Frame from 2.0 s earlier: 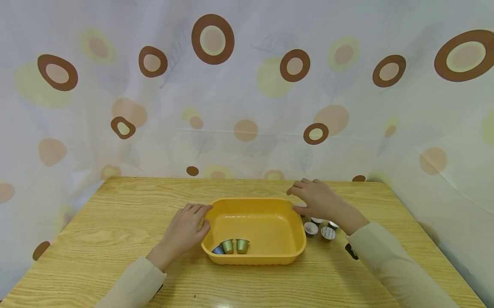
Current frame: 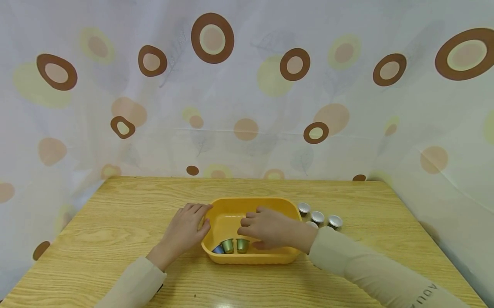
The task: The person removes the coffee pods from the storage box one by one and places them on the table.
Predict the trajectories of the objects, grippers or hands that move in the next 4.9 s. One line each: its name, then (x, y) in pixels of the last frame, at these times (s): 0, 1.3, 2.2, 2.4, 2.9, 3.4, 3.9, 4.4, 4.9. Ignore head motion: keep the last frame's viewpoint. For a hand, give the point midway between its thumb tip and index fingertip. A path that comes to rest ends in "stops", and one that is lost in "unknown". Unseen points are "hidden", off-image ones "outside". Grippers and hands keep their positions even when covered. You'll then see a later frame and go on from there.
green coffee pod with silver lid: (242, 246) (243, 246) (246, 244) (248, 242) (254, 237) (264, 226) (275, 214) (288, 204) (303, 199)
right hand: (253, 238) (250, 240) (255, 240) (256, 238) (260, 235) (266, 225) (276, 214) (287, 204) (300, 197)

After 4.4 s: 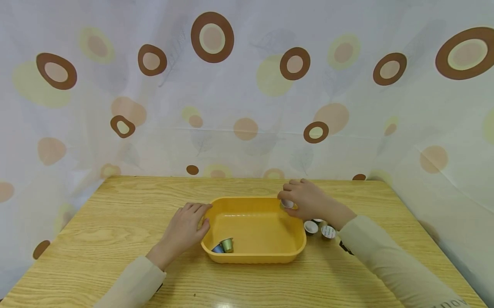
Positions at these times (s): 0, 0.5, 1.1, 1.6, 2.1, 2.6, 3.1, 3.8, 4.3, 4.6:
green coffee pod with silver lid: (288, 204) (303, 198) (317, 202) (323, 204) stops
right hand: (286, 204) (300, 197) (315, 201) (321, 204) (323, 205) (323, 205) (323, 205) (321, 199) (310, 200) (303, 201)

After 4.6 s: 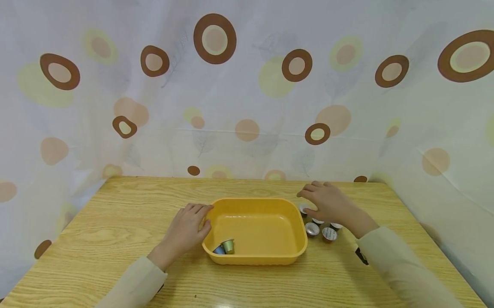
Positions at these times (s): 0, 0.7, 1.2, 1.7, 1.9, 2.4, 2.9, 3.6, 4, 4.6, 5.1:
right hand: (304, 202) (281, 212) (265, 225) (252, 234) (248, 236) (237, 238) (232, 240) stops

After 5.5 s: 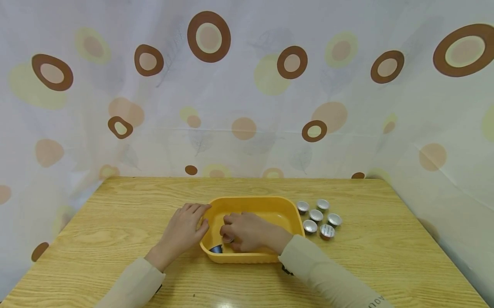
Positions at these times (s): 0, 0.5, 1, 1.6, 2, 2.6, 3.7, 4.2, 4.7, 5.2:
green coffee pod with silver lid: (228, 240) (235, 233) (245, 226) (264, 219) (275, 213) (296, 203) (325, 203) (338, 204) (343, 208) (342, 211)
right hand: (234, 239) (240, 233) (248, 227) (266, 221) (276, 214) (296, 202) (324, 203) (336, 204) (341, 208) (341, 210)

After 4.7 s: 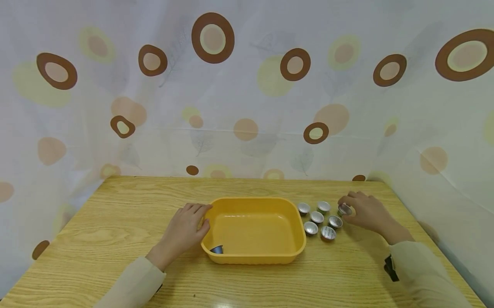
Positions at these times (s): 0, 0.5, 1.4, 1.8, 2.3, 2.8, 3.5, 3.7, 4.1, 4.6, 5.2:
right hand: (343, 210) (342, 212) (342, 212) (343, 210) (343, 207) (331, 206) (310, 207) (303, 209) (289, 214) (274, 222) (256, 230)

